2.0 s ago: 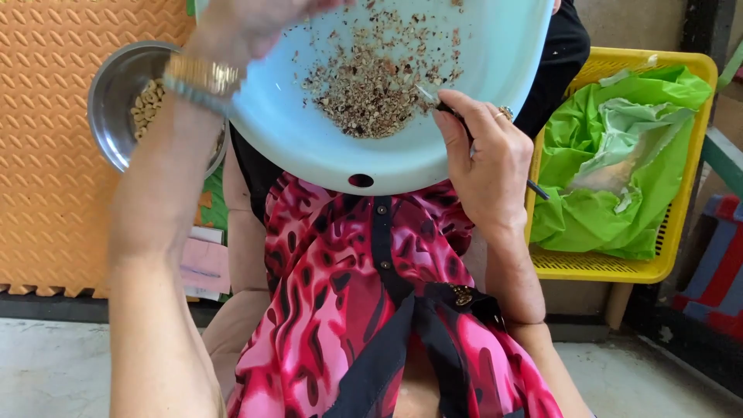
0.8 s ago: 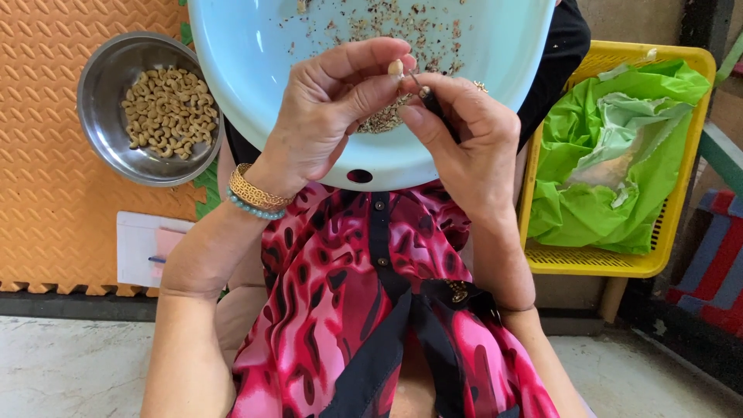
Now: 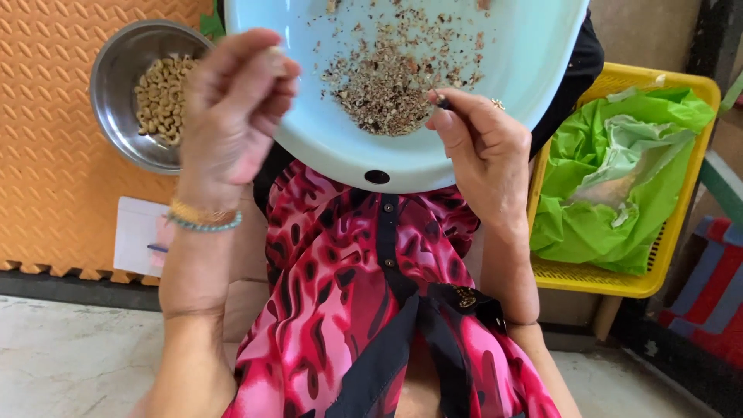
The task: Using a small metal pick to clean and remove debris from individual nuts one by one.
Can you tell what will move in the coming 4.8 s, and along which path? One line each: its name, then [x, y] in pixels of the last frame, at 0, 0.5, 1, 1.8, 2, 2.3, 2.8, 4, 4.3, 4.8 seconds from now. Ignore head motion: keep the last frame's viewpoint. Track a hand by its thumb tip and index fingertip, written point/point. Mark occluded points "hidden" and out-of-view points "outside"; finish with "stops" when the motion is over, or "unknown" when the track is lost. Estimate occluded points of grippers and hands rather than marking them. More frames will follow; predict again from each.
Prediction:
small black-handled metal pick: [446, 104] [405, 121] [411, 125] [408, 128] [409, 131] [407, 126] [403, 122] [404, 130] [403, 128] [403, 122]
pale cashew nut: [275, 56] [370, 95] [383, 102] [382, 103] [382, 105] [380, 100] [375, 103] [380, 106] [379, 105] [378, 100]
left hand: [273, 66]/[273, 41] [371, 114]/[377, 80] [381, 123]/[390, 89] [380, 124]/[386, 91] [379, 126]/[388, 91] [379, 122]/[388, 88] [372, 121]/[382, 89] [370, 119]/[385, 92] stops
right hand: [439, 113]/[434, 92] [404, 126]/[402, 103] [410, 132]/[404, 109] [410, 132]/[410, 110] [410, 134]/[409, 113] [409, 130]/[411, 108] [405, 126]/[409, 105] [405, 136]/[399, 117] [403, 134]/[401, 112] [405, 126]/[409, 106]

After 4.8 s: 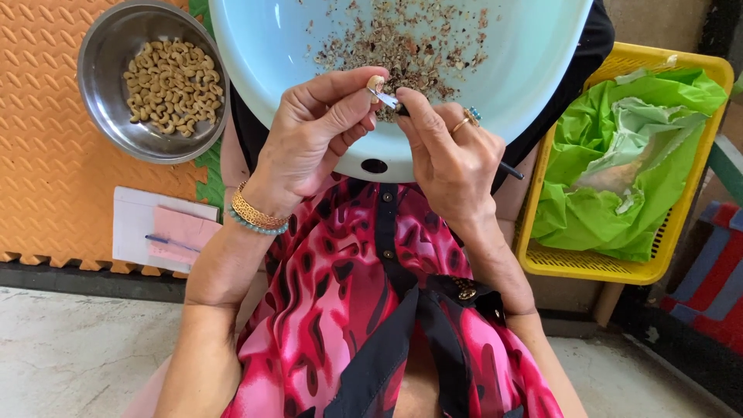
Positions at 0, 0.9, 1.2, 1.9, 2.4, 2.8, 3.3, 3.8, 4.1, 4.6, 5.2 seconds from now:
small black-handled metal pick: [402, 109] [422, 101] [414, 114] [411, 113] [410, 108] [411, 108] [444, 118] [435, 117] [423, 122] [419, 125] [412, 123]
pale cashew nut: [375, 86] [376, 84] [380, 86] [381, 90] [379, 92] [379, 89] [406, 100] [401, 115] [393, 100] [392, 94] [386, 100]
left hand: [368, 103]/[378, 73] [367, 99]/[381, 71] [371, 99]/[386, 72] [373, 108]/[389, 77] [372, 107]/[388, 78] [371, 106]/[385, 77] [398, 118]/[404, 88] [388, 121]/[397, 91] [380, 113]/[391, 79] [387, 120]/[390, 77] [386, 122]/[386, 83]
right hand: [404, 114]/[408, 92] [419, 108]/[419, 85] [415, 119]/[405, 101] [410, 118]/[408, 98] [408, 114]/[411, 93] [408, 111]/[415, 92] [412, 110]/[422, 95] [413, 109]/[420, 92] [422, 127]/[417, 106] [417, 131]/[412, 108] [411, 128]/[406, 108]

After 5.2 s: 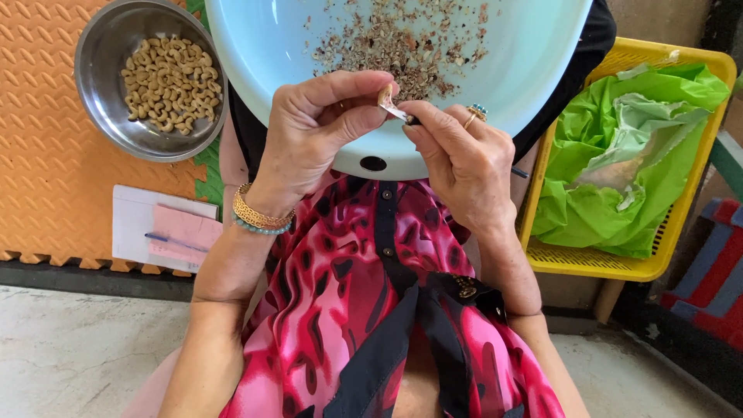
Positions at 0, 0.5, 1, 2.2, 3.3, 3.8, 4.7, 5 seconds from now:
left hand: [385, 119]/[385, 79] [383, 125]/[383, 85] [382, 122]/[382, 81] [382, 126]/[380, 86] [376, 125]/[380, 88] [372, 114]/[371, 80] [374, 107]/[367, 87] [374, 107]/[366, 88]
right hand: [411, 125]/[406, 104] [408, 127]/[403, 108] [406, 124]/[403, 103] [410, 119]/[406, 101] [408, 128]/[407, 109] [422, 126]/[406, 112] [416, 130]/[396, 120] [416, 129]/[396, 120]

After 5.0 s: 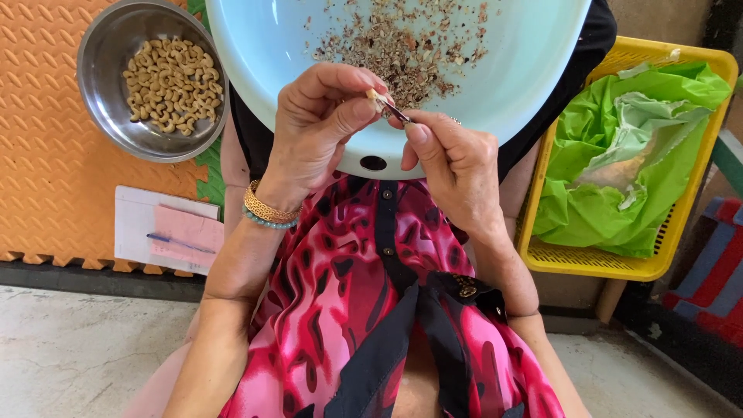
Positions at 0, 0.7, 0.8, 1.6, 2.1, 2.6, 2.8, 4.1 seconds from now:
small black-handled metal pick: [409, 122] [409, 118] [409, 117] [407, 122] [405, 118] [422, 106] [421, 113] [439, 127]
pale cashew nut: [376, 100] [379, 90] [379, 90] [378, 95] [377, 95] [383, 88] [381, 88] [391, 101]
right hand: [414, 128]/[395, 119] [411, 127]/[406, 104] [410, 126]/[407, 102] [408, 131]/[404, 108] [406, 123]/[408, 101] [426, 118]/[417, 97] [424, 121]/[415, 99] [410, 122]/[418, 98]

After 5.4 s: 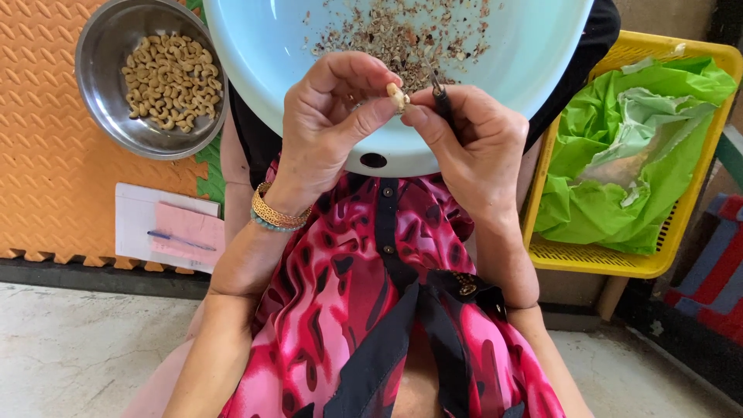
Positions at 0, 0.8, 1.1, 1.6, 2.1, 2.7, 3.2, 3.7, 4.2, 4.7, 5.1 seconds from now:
small black-handled metal pick: [443, 107] [423, 112] [421, 113] [421, 114] [416, 113] [412, 113] [423, 113] [421, 110] [433, 107] [423, 107] [424, 108]
pale cashew nut: [397, 98] [390, 84] [391, 84] [394, 88] [391, 91] [387, 92] [386, 95] [371, 82] [136, 53] hidden hidden
left hand: [396, 105]/[382, 78] [380, 92]/[380, 58] [381, 92]/[383, 57] [383, 97]/[387, 65] [394, 110]/[394, 74] [387, 110]/[387, 74] [379, 111]/[388, 63] [363, 92]/[365, 69] [145, 53]/[121, 38] outside outside
right hand: [410, 108]/[415, 103] [423, 116]/[419, 92] [419, 118]/[417, 94] [419, 118]/[414, 98] [415, 118]/[414, 96] [412, 118]/[413, 97] [427, 116]/[408, 107] [425, 115]/[411, 106] [436, 113]/[420, 105] [425, 112]/[413, 104] [428, 108]/[411, 105]

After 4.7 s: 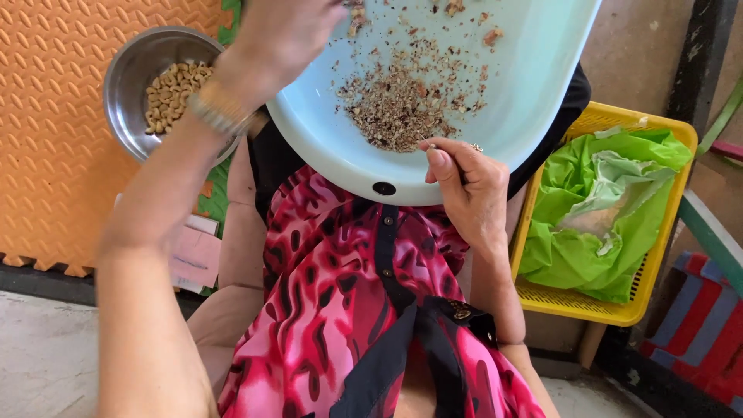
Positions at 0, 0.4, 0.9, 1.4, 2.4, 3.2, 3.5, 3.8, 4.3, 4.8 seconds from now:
small black-handled metal pick: [433, 147] [433, 149] [465, 124] [479, 132] [465, 143] [442, 146] [440, 146] [442, 143] [439, 132] [441, 144]
pale cashew nut: hidden hidden [417, 88] [445, 135] [431, 133] [423, 121] [421, 122] [421, 117] [417, 121] [417, 112]
left hand: [345, 17]/[338, 24] [369, 17]/[362, 31] [414, 97]/[424, 71] [435, 146]/[442, 122] [427, 136]/[432, 120] [418, 126]/[419, 110] [414, 126]/[415, 113] [414, 129]/[417, 107] [415, 135]/[417, 116] [412, 122]/[412, 104]
right hand: [435, 152]/[424, 145] [437, 149]/[422, 145] [464, 133]/[450, 117] [453, 136]/[452, 131] [439, 140]/[443, 135] [443, 153]/[441, 132] [441, 152]/[440, 133] [442, 149]/[442, 130] [441, 138]/[447, 119] [440, 149]/[438, 130]

